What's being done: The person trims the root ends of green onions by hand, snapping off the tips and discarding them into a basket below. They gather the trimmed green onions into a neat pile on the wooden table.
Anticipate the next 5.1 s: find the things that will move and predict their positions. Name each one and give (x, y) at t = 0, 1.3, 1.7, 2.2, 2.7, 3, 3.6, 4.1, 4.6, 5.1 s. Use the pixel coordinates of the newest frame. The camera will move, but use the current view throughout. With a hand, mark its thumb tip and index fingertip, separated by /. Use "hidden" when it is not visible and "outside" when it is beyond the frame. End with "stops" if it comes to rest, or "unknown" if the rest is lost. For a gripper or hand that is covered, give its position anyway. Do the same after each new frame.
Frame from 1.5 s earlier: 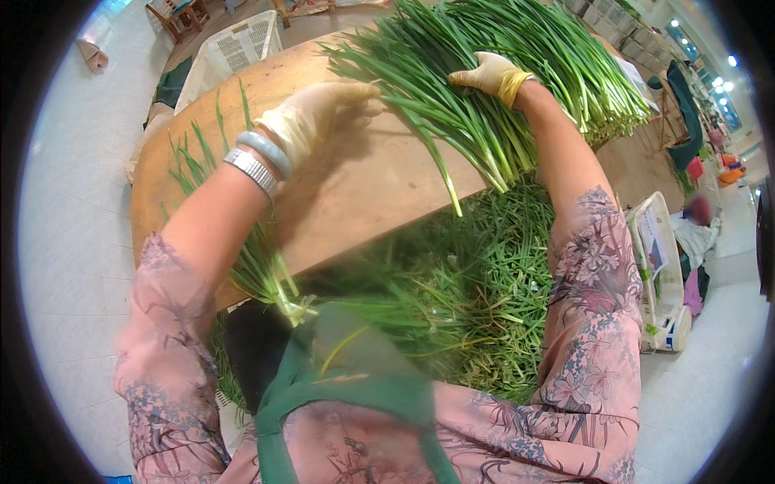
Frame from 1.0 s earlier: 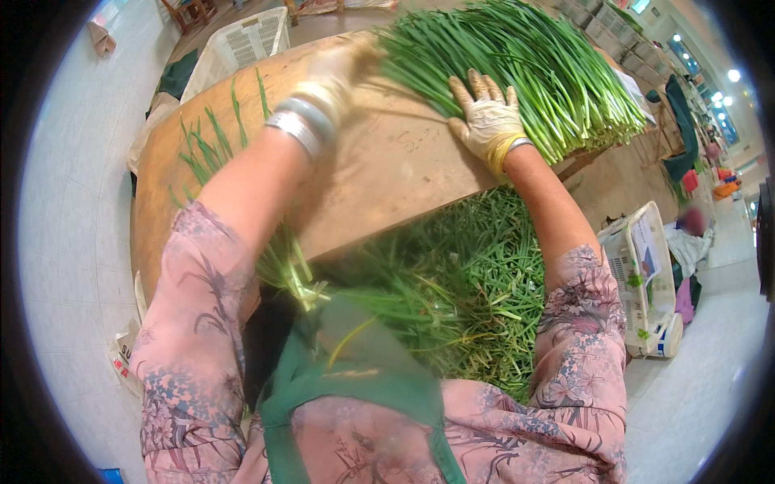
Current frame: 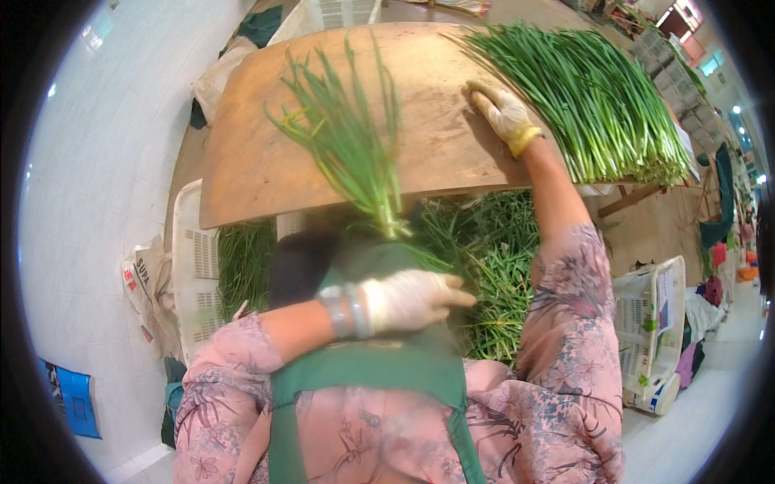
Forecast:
small bunch of green onions: (357, 163) outside (330, 234) (333, 231) (321, 233) (254, 259) (266, 239) (341, 199) (271, 207) (271, 209)
left hand: (443, 307)/(467, 294) (359, 179)/(367, 185) (348, 262)/(366, 247) (350, 262)/(364, 249) (341, 263)/(356, 255) (252, 313)/(264, 312) (268, 252)/(286, 238) (363, 217)/(385, 212) (291, 225)/(310, 222) (302, 215)/(329, 208)
right hand: (477, 103)/(475, 93) (444, 32)/(401, 74) (388, 302)/(387, 297) (378, 281)/(372, 284) (364, 247)/(357, 213) (386, 173)/(389, 172) (456, 225)/(444, 214) (456, 338)/(442, 331) (437, 216)/(442, 201) (413, 170)/(429, 169)

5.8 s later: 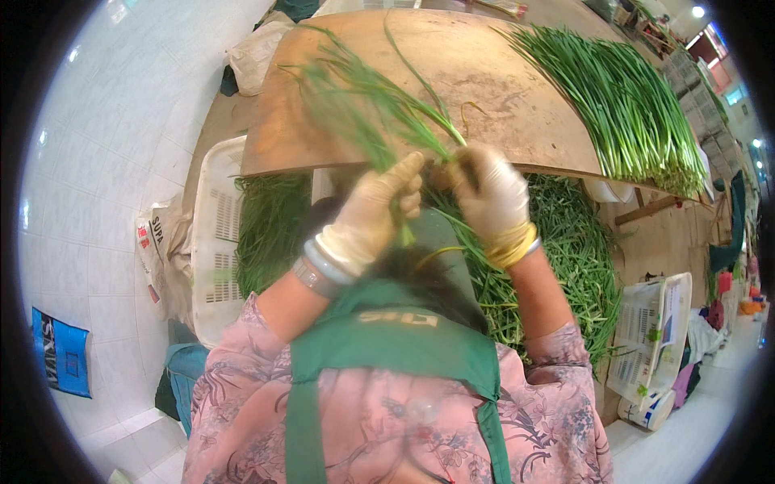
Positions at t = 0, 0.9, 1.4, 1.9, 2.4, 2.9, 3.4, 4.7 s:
small bunch of green onions: (369, 143) (317, 152) (364, 153) (329, 163) (352, 167) (342, 173) (333, 178) (418, 191)
green onion with a yellowed leaf: hidden hidden (390, 132) (390, 132) (397, 165) (380, 185) (362, 156) hidden
left hand: (410, 156)/(429, 158) (350, 150)/(374, 143) (412, 168)/(426, 171) (358, 164)/(374, 163) (398, 195)/(416, 195) (380, 190)/(392, 188) (354, 204)/(370, 199) (428, 250)/(440, 255)
right hand: (453, 164)/(460, 156) (461, 128)/(474, 128) (429, 187)/(427, 180) (486, 206)/(495, 191) (426, 217)/(426, 218) (464, 249)/(462, 248) (460, 239)/(460, 207) (403, 226)/(389, 246)

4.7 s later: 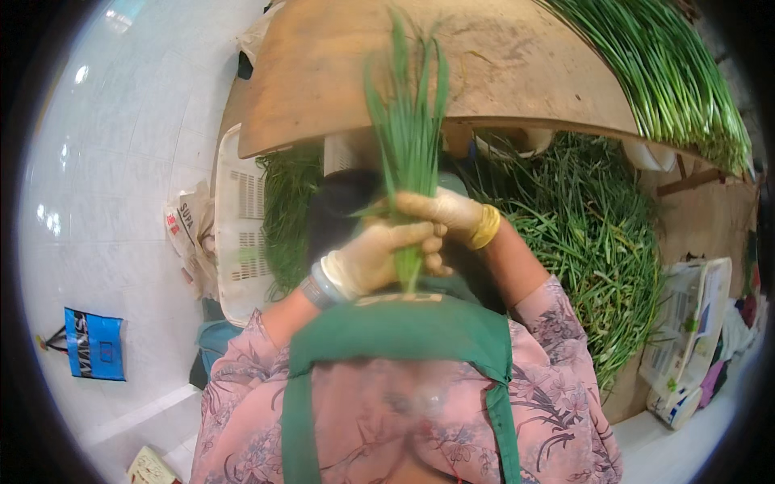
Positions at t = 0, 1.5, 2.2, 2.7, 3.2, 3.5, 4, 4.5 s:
small bunch of green onions: (411, 157) (348, 130) (304, 129) (280, 128) (280, 123) (347, 76) outside (637, 66)
left hand: (424, 224)/(441, 230) (368, 137)/(394, 144) (329, 137)/(347, 138) (300, 147)/(321, 145) (292, 141)/(310, 141) (391, 107)/(415, 116) outside (319, 165)/(340, 150)
right hand: (394, 198)/(385, 221) (394, 194)/(387, 202) (507, 106)/(504, 93) (431, 149)/(419, 141) (359, 102)/(363, 100) (443, 177)/(456, 123) (643, 49)/(652, 40) (665, 91)/(676, 76)

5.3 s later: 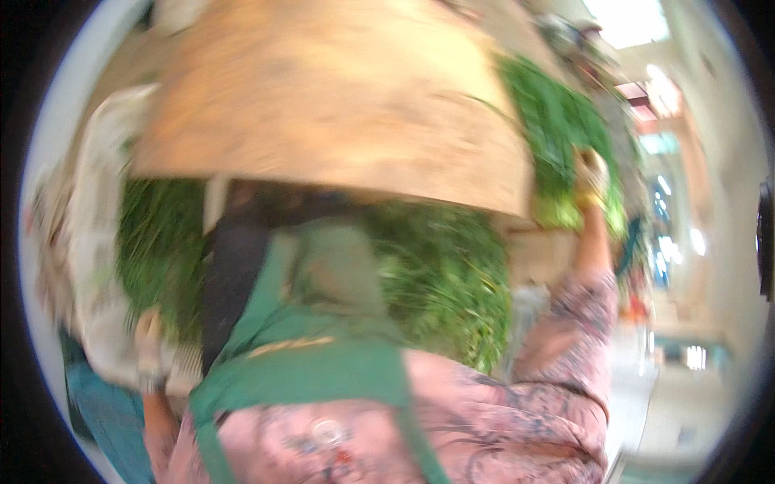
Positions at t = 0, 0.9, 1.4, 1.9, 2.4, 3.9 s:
long green onion leaf: hidden (577, 184) (529, 244) hidden hidden hidden
left hand: (157, 315)/(159, 311) (555, 160)/(586, 151) (534, 165)/(561, 177) (506, 99)/(545, 112) (553, 174)/(585, 179) (383, 141)/(430, 131)
right hand: (574, 152)/(577, 155) (575, 189)/(576, 185) (583, 275)/(586, 272) (559, 249)/(567, 236) (568, 189)/(570, 185) (430, 274)/(433, 270)

